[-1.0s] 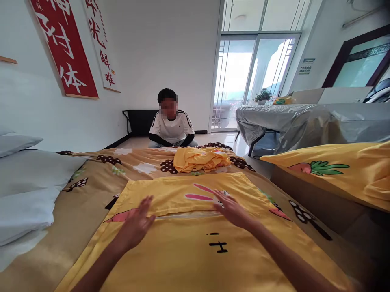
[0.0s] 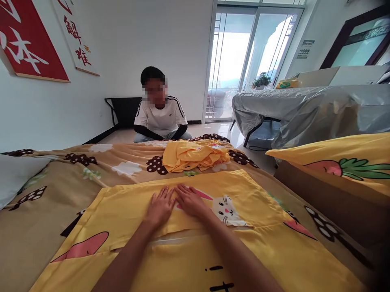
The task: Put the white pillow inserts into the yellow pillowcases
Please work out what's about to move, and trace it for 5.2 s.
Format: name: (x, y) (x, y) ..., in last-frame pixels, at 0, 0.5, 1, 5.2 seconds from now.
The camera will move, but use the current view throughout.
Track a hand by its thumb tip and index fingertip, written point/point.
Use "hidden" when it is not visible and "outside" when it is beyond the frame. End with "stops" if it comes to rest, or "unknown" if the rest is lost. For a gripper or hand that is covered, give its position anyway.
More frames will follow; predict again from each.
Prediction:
white pillow insert: (13, 177) (13, 177) (13, 177) (206, 193)
left hand: (174, 199)/(174, 190) (114, 202)/(110, 194) (166, 199)/(166, 190) outside/(117, 247)
right hand: (178, 197)/(175, 187) (242, 184)/(244, 176) (169, 201)/(169, 190) (267, 113)/(263, 106)

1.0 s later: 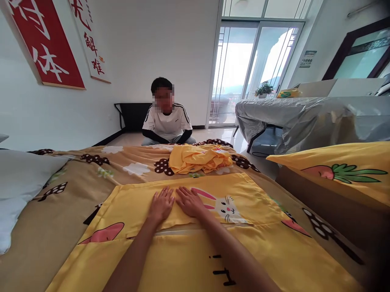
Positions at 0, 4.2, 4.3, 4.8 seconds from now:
white pillow insert: (18, 185) (212, 197) (218, 220) (203, 230)
left hand: (173, 198)/(173, 190) (136, 252)/(142, 226) (146, 251)/(154, 233) (138, 282)/(139, 232)
right hand: (176, 200)/(175, 190) (258, 126)/(256, 120) (243, 169)/(225, 148) (184, 201)/(183, 196)

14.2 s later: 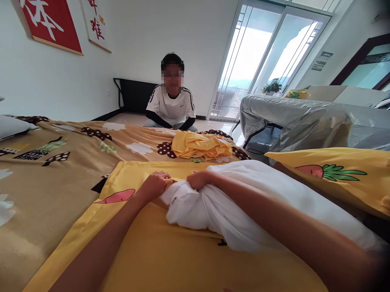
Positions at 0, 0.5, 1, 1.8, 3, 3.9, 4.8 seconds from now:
yellow bunny-print pillowcase: (180, 237) (175, 236) (176, 234) (177, 246) (174, 274) (175, 277) (158, 262)
white pillow insert: (250, 203) (251, 205) (256, 203) (263, 207) (268, 216) (261, 210) (256, 210)
left hand: (167, 182)/(171, 185) (164, 183)/(170, 179) (169, 215)/(167, 218) (172, 249)/(178, 235) (183, 244)/(168, 251) (182, 234)/(190, 231) (105, 289)/(98, 276)
right hand: (190, 189)/(191, 190) (183, 185)/(185, 186) (181, 178)/(183, 174) (199, 218)/(179, 209) (213, 237)/(189, 226) (186, 247)/(185, 245) (226, 241)/(204, 231)

